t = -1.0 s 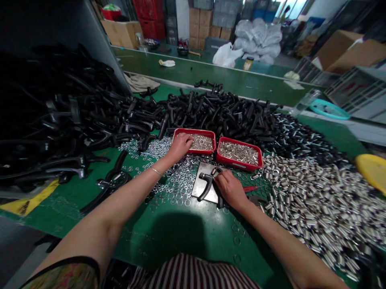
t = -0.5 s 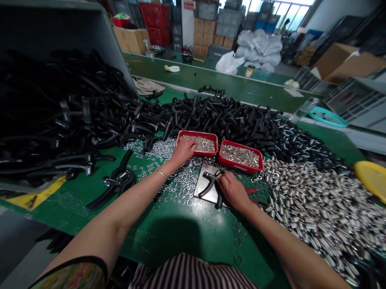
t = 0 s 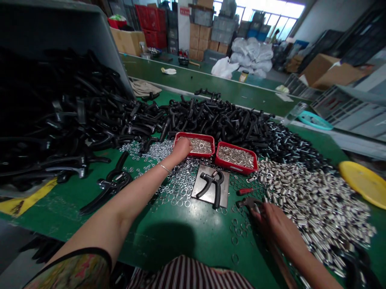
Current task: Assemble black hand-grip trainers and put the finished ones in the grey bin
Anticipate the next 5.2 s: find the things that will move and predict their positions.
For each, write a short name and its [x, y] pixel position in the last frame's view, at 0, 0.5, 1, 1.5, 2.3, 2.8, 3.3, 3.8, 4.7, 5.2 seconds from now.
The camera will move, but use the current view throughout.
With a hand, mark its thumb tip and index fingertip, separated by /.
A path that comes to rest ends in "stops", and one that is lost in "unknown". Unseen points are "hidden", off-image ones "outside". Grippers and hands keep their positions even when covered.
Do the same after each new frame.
wooden-handled claw hammer: [267, 235] [262, 213] [247, 194] [243, 199] [258, 201] [258, 203] [251, 189] [243, 197] [257, 217] [265, 230]
black hand-grip trainer: [211, 187] [211, 187] [211, 187] [211, 187] [213, 190] [213, 191] [213, 186] [211, 187] [109, 191] [122, 194]
left hand: [191, 147]/[192, 149] [190, 139]/[190, 139] [197, 154]/[198, 153] [211, 162]/[213, 160] [226, 177]/[224, 178] [227, 181]/[224, 180] [216, 195]/[214, 184] [216, 195]/[213, 178] [122, 192]/[104, 179] unknown
right hand: [254, 212]/[259, 212] [256, 211]/[255, 210] [237, 191]/[238, 194] [238, 197]/[238, 198] [253, 198]/[249, 200] [253, 199]/[248, 198] [247, 191]/[248, 194] [238, 196]/[240, 198] unknown

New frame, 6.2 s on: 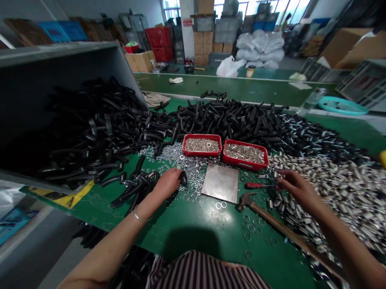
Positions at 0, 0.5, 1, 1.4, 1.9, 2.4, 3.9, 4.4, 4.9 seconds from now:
black grip handle with slotted head: [180, 179] [184, 168] [217, 181] [218, 184] [219, 175] [217, 173] [244, 205] [206, 187] [175, 173]
small silver metal sleeve: [277, 175] [239, 175] [231, 182] [232, 182] [237, 173] [240, 175] [260, 214] outside hidden
left hand: [180, 178]/[184, 176] [192, 169]/[191, 168] [230, 177]/[228, 177] [231, 182]/[230, 181] [234, 176]/[232, 175] [227, 172]/[225, 158] [243, 206]/[247, 208] unknown
right hand: [277, 177]/[278, 173] [241, 172]/[242, 177] [237, 181]/[238, 181] [237, 181]/[236, 179] [240, 171]/[239, 170] [241, 174]/[243, 173] [267, 210]/[260, 208] outside [263, 190]/[261, 188]

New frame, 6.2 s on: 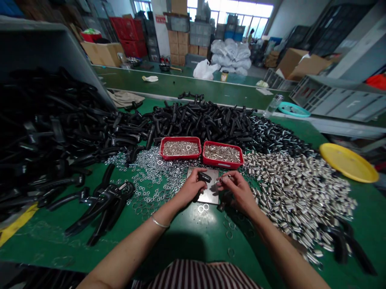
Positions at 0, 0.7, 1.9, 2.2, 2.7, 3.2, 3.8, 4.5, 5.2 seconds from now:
black grip handle with slotted head: [201, 181] [210, 209] [204, 183] [204, 183] [199, 180] [202, 182] [210, 189] [205, 189] [212, 197]
small silver metal sleeve: [220, 181] [215, 197] [202, 168] [202, 167] [196, 163] [197, 163] [204, 166] [204, 169] [211, 180]
black-knobbed adjusting screw: hidden hidden hidden hidden hidden [255, 142] [224, 181] [215, 185] [219, 202]
left hand: [205, 184]/[206, 172] [218, 214]/[220, 204] [207, 170]/[208, 171] [206, 169]/[208, 170] [203, 164]/[205, 169] [205, 164]/[205, 169] [216, 174]/[212, 173] [215, 177]/[210, 176] unknown
right hand: [225, 178]/[225, 177] [219, 190]/[216, 193] [212, 175]/[210, 178] [210, 180]/[212, 179] [240, 163]/[236, 161] [248, 139]/[251, 137] [221, 184]/[220, 176] [215, 187]/[214, 187] [220, 208]/[219, 217]

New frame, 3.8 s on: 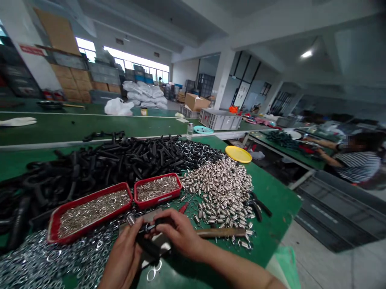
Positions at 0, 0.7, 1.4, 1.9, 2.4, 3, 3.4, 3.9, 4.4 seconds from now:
black grip handle with slotted head: [147, 243] [141, 247] [151, 252] [159, 256] [152, 271] [148, 261] [137, 254] stops
small silver metal sleeve: [131, 220] [134, 222] [144, 232] [152, 241] [146, 249] [146, 238] [156, 232] stops
black-knobbed adjusting screw: [158, 223] [153, 233] [160, 253] [169, 246] [165, 256] [158, 256] hidden hidden hidden
right hand: [156, 230]/[153, 221] [152, 236]/[154, 236] [160, 262]/[168, 271] [169, 245]/[165, 275] [164, 264]/[167, 273] [159, 251]/[159, 255] [185, 231]/[181, 229] [183, 230]/[181, 227] [186, 237]/[185, 227]

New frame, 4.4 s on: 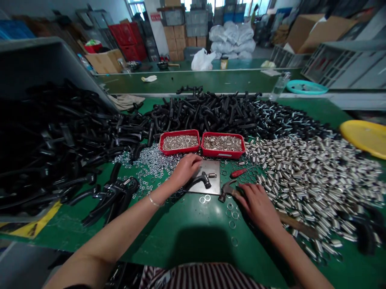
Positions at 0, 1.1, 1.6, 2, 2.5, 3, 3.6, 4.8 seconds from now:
wooden-handled claw hammer: [267, 210] [237, 181] [246, 186] stops
black grip handle with slotted head: [196, 181] [199, 182] [213, 177] [222, 180] [219, 186] [216, 199] [215, 202] [208, 197]
curved black grip handle: hidden hidden hidden [145, 129] [144, 134] [197, 188] [197, 190] [204, 178]
left hand: [202, 161]/[204, 160] [209, 187]/[203, 163] [212, 181]/[207, 161] [149, 129]/[149, 123] [152, 129]/[150, 126] [204, 170]/[208, 179] [202, 173]/[208, 179] [211, 184]/[204, 177]
right hand: [237, 195]/[238, 187] [224, 176]/[226, 178] [213, 166]/[208, 171] [220, 163]/[216, 167] [217, 165]/[216, 171] [213, 175]/[217, 180] [214, 175]/[216, 178] [207, 174]/[207, 178]

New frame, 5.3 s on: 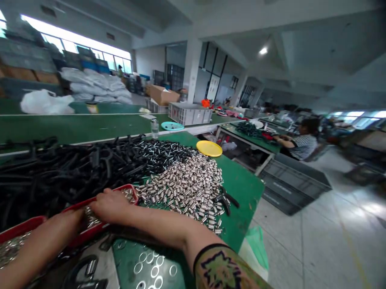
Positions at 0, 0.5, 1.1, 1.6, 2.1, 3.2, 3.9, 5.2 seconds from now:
wooden-handled claw hammer: [138, 249] [138, 249] [138, 249] [138, 249] hidden [157, 234] [175, 228] [175, 228]
black grip handle with slotted head: [90, 283] [90, 283] [90, 283] [90, 283] outside outside outside outside
curved black grip handle: [75, 273] [75, 273] [75, 273] [61, 287] [70, 278] [66, 287] outside outside
red-handled pick tool: [134, 220] [134, 220] [134, 220] [134, 220] [134, 220] [134, 220] [135, 218] [68, 259]
right hand: [92, 210]/[97, 209] [89, 208]/[89, 208] [91, 251]/[99, 249] [75, 260]/[80, 258] unknown

